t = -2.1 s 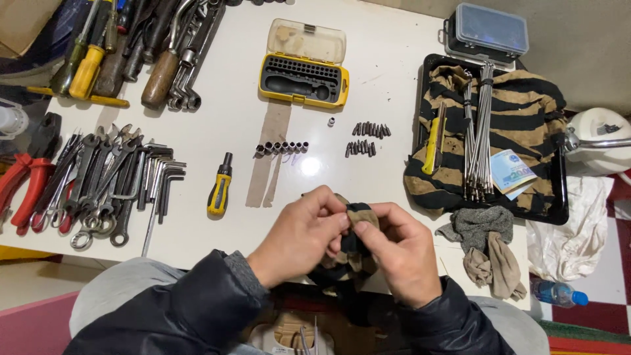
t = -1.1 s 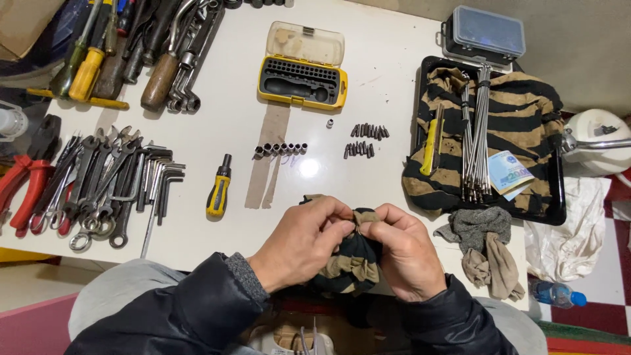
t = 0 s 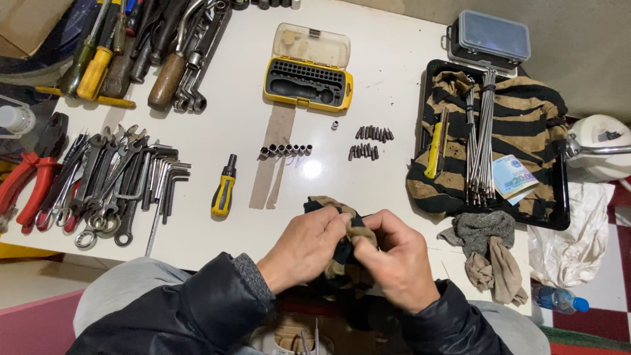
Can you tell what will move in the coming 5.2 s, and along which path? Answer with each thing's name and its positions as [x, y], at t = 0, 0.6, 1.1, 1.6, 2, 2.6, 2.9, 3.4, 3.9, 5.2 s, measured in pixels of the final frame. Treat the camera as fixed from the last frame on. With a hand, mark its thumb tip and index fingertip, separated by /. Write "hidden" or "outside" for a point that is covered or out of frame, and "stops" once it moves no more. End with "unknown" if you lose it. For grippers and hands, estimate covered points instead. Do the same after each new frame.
small metal bit: hidden hidden hidden hidden hidden [353, 218] [353, 224] [353, 234] [354, 232] [351, 223]
left hand: [347, 215]/[332, 239] [353, 223]/[348, 234] [353, 229]/[353, 229] [352, 217]/[339, 245] [349, 218]/[340, 231] [353, 210]/[341, 236] [355, 222]/[345, 233] [357, 227]/[346, 241] [356, 224]/[350, 238] [350, 213]/[352, 234]
right hand: [357, 240]/[354, 238] [359, 232]/[370, 233] [365, 234]/[372, 235] [360, 239]/[364, 241] [359, 229]/[359, 223] [368, 221]/[366, 209] [358, 227]/[354, 218] [363, 226]/[362, 218] [364, 225]/[366, 214] [366, 217]/[357, 208]

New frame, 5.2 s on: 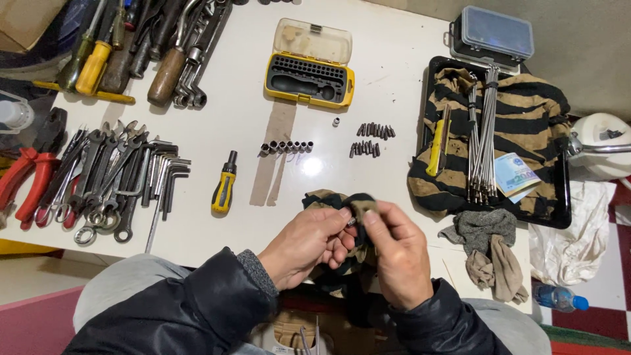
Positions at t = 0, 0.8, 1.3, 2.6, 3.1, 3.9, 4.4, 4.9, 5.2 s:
left hand: [351, 211]/[353, 232] [352, 225]/[349, 221] [349, 224]/[356, 234] [356, 226]/[351, 234] [362, 225]/[348, 242] [356, 216]/[348, 240] [352, 221]/[342, 234] [352, 217]/[344, 240] [357, 226]/[343, 237]
right hand: [368, 216]/[358, 206] [362, 223]/[350, 209] [361, 223]/[357, 216] [363, 225]/[357, 216] [364, 222]/[361, 218] [357, 225]/[351, 215] [360, 223]/[359, 221] [359, 226]/[357, 226] [361, 224]/[362, 226]

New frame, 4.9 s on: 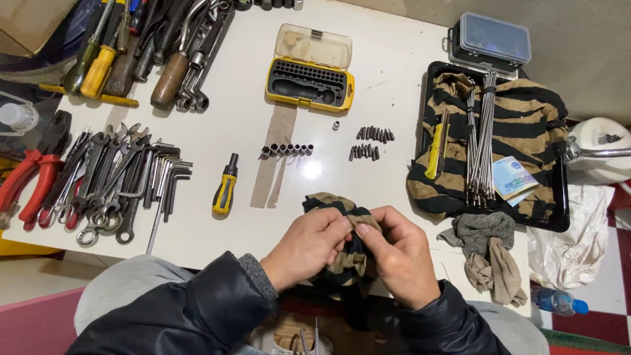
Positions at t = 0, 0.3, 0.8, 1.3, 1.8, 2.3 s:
right hand: [359, 227]/[356, 227] [361, 225]/[362, 227] [361, 226]/[361, 228] [360, 225]/[349, 215] [360, 229]/[363, 229] [357, 228]/[358, 225]

